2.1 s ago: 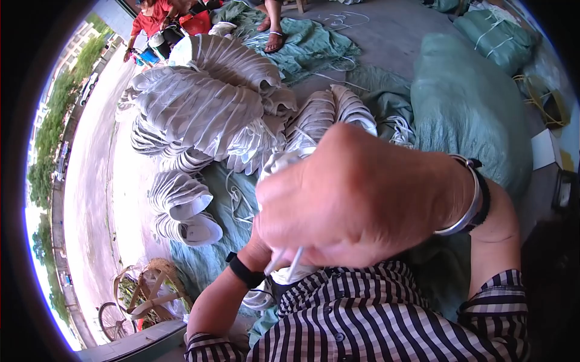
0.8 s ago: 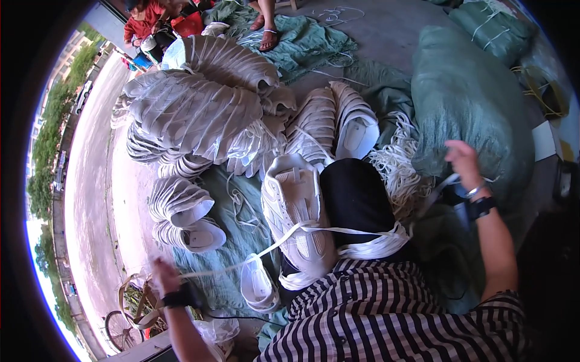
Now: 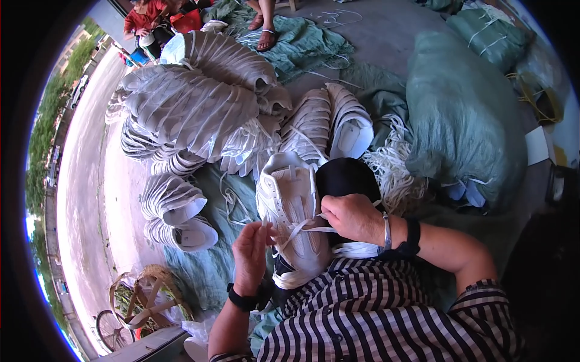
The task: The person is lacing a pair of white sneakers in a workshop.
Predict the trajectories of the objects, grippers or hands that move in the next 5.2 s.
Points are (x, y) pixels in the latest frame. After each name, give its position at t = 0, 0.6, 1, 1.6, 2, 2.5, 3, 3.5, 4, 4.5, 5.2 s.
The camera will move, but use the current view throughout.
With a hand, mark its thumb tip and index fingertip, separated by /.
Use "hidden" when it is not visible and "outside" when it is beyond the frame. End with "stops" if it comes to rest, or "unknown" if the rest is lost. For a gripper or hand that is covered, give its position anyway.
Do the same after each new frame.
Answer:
white shoelace: (298, 227) (296, 227) (296, 230) (296, 225) (295, 224) (296, 225) (297, 228) (298, 229) (300, 228) (304, 234) (278, 213)
left hand: (263, 226)/(271, 226) (275, 230)/(280, 233) (275, 228)/(279, 235) (280, 224)/(280, 231) (271, 217)/(267, 226) (278, 228)/(273, 219) (279, 228)/(283, 216) (282, 224)/(284, 214) (296, 182)/(305, 190) (316, 215)/(311, 210) (248, 190)/(247, 191)
right hand: (325, 214)/(330, 212) (318, 221)/(321, 215) (320, 219)/(323, 216) (317, 214)/(316, 209) (316, 215)/(316, 211) (316, 215)/(317, 212) (319, 218)/(315, 212) (318, 214)/(316, 211) (318, 215)/(316, 211) (326, 214)/(328, 211) (283, 226)/(290, 231)

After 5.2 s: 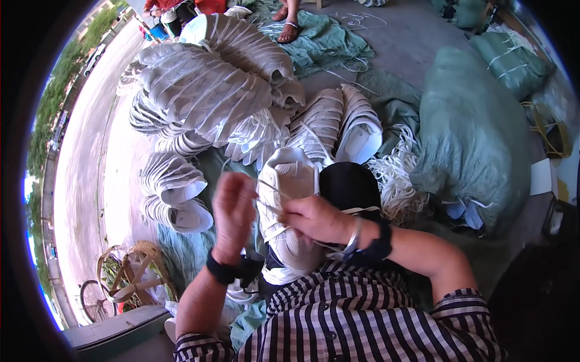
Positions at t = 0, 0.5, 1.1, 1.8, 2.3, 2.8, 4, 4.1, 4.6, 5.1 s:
white shoelace: (276, 208) (296, 211) (293, 213) (291, 216) (294, 216) (297, 216) (292, 214) stops
left hand: (250, 181)/(249, 181) (138, 217)/(138, 223) (264, 218)/(262, 212) (264, 240)/(267, 231) (276, 237)/(276, 220) (289, 231)/(284, 221) (270, 220)/(265, 219) (268, 219)/(262, 218) (240, 190)/(241, 188) (164, 190)/(166, 186)
right hand: (280, 221)/(286, 227) (486, 154)/(485, 151) (338, 197)/(334, 206) (323, 193)/(325, 205) (325, 189)/(326, 202) (323, 190)/(324, 203) (307, 226)/(310, 225) (307, 227)/(310, 227) (339, 209)/(341, 203) (318, 201)/(312, 207)

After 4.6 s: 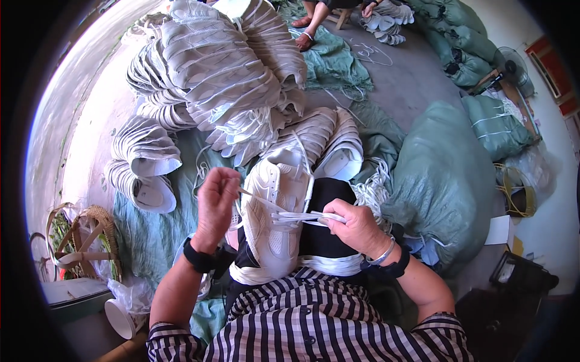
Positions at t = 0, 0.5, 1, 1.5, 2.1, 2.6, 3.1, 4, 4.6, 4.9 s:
left hand: (235, 178)/(236, 176) (149, 154)/(152, 150) (157, 178)/(160, 175) (244, 196)/(243, 177) (248, 209)/(250, 199) (258, 211)/(257, 216) (261, 208)/(258, 217) (269, 209)/(273, 204) (287, 196)/(284, 195) (291, 189)/(295, 183)
right hand: (326, 220)/(329, 215) (310, 208)/(302, 213) (349, 227)/(344, 234) (330, 211)/(329, 207) (307, 218)/(313, 220) (308, 217)/(309, 217) (306, 214)/(306, 215) (308, 211)/(307, 210) (300, 192)/(291, 185) (302, 190)/(297, 205)

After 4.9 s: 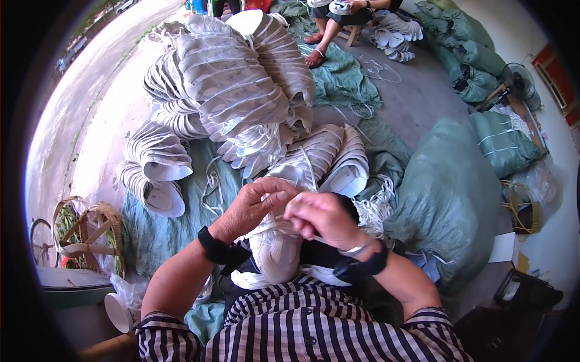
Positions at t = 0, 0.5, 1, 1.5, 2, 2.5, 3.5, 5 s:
white shoelace: (275, 224) (284, 220) (293, 223) (291, 223) (285, 223) stops
left hand: (288, 203)/(292, 197) (231, 169)/(245, 179) (270, 228)/(272, 223) (274, 230)/(271, 223) (261, 216)/(253, 207) (250, 204)/(248, 206) (240, 188)/(241, 188) (224, 202)/(226, 207)
right hand: (296, 204)/(291, 218) (404, 177)/(393, 183) (407, 189)/(403, 192) (318, 195)/(315, 204) (381, 207)/(377, 209) (302, 240)/(302, 240) (299, 230)/(296, 226) (368, 230)/(364, 231)

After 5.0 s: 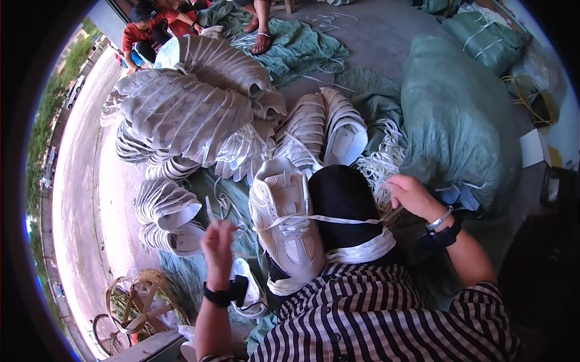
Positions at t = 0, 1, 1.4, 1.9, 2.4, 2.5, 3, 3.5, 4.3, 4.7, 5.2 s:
white sneaker: (285, 218) (285, 218) (285, 219) (286, 220) (287, 220) (285, 221) (286, 220) (283, 222) (290, 220) (290, 220) (283, 233)
white shoelace: (291, 221) (290, 221) (291, 220) (293, 220) (292, 220) (290, 221) (292, 221) (290, 220) (294, 222) (295, 220) (291, 240)
left hand: (230, 224)/(234, 227) (252, 216)/(256, 217) (256, 222)/(262, 225) (268, 220)/(272, 224) (270, 221)/(276, 227) (268, 220)/(274, 228) (273, 220)/(277, 228) (272, 216)/(272, 224) (268, 226)/(282, 203) (276, 212)/(283, 199) (269, 219)/(267, 216)
right hand: (383, 188)/(380, 191) (314, 205)/(317, 204) (309, 206)/(312, 203) (315, 204)/(313, 202) (304, 206)/(306, 201) (299, 189)/(302, 188) (308, 209)/(311, 203) (298, 169)/(297, 175) (306, 206)/(296, 200) (315, 190)/(310, 191) (310, 220)/(301, 217)

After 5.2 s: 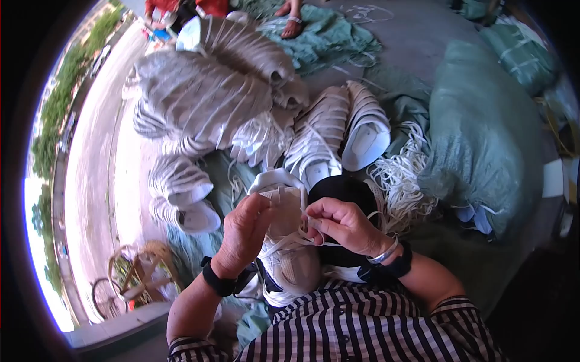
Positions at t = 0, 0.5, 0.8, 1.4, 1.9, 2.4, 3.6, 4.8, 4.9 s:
white sneaker: (284, 231) (279, 261) (274, 269) (280, 244) (271, 249) (282, 243) (283, 241) stops
white shoelace: (291, 239) (290, 266) (282, 265) (302, 242) (288, 253) (290, 244) (300, 239) (293, 239) (294, 239)
left hand: (272, 214)/(270, 211) (276, 264)/(285, 250) (264, 258)/(275, 247) (292, 258)/(293, 256) (280, 258)/(275, 254) (268, 236)/(269, 229) (285, 236)/(292, 225) (271, 228)/(274, 213) (275, 229)/(276, 215)
right hand: (313, 222)/(305, 217) (311, 231)/(304, 229) (291, 227)/(287, 224) (296, 215)/(294, 212) (350, 203)/(344, 209) (308, 229)/(307, 228) (316, 215)/(307, 211) (293, 225)/(294, 220) (297, 223)/(299, 218)

